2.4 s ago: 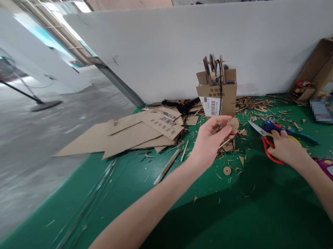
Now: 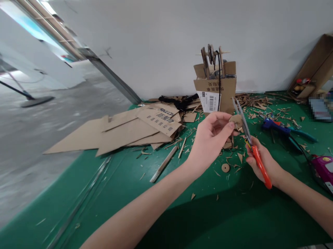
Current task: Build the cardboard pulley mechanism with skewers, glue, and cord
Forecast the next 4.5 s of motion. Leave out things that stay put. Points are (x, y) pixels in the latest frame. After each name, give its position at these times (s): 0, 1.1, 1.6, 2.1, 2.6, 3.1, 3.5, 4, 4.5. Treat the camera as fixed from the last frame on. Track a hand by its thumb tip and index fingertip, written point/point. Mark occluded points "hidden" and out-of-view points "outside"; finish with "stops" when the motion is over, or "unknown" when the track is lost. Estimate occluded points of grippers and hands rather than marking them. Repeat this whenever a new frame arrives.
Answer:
red and yellow scissors: (251, 144) (252, 144) (252, 144) (253, 143) (254, 143) (261, 138) (260, 137) (254, 142) (253, 143)
round cardboard disc: (236, 122) (235, 122) (237, 124) (236, 124) (233, 125) (233, 123) (238, 129) (233, 123) (233, 124)
left hand: (236, 122)/(233, 122) (233, 123)/(233, 120) (236, 124)/(233, 124) (235, 125)/(233, 124) (231, 123)/(223, 116) (230, 122)/(224, 106) (237, 128)/(233, 126) stops
right hand: (241, 157)/(242, 138) (245, 160)/(242, 136) (250, 161)/(240, 143) (247, 160)/(243, 139) (249, 158)/(247, 136) (254, 155)/(250, 140) (256, 158)/(246, 134) (247, 163)/(242, 139) (246, 164)/(242, 142)

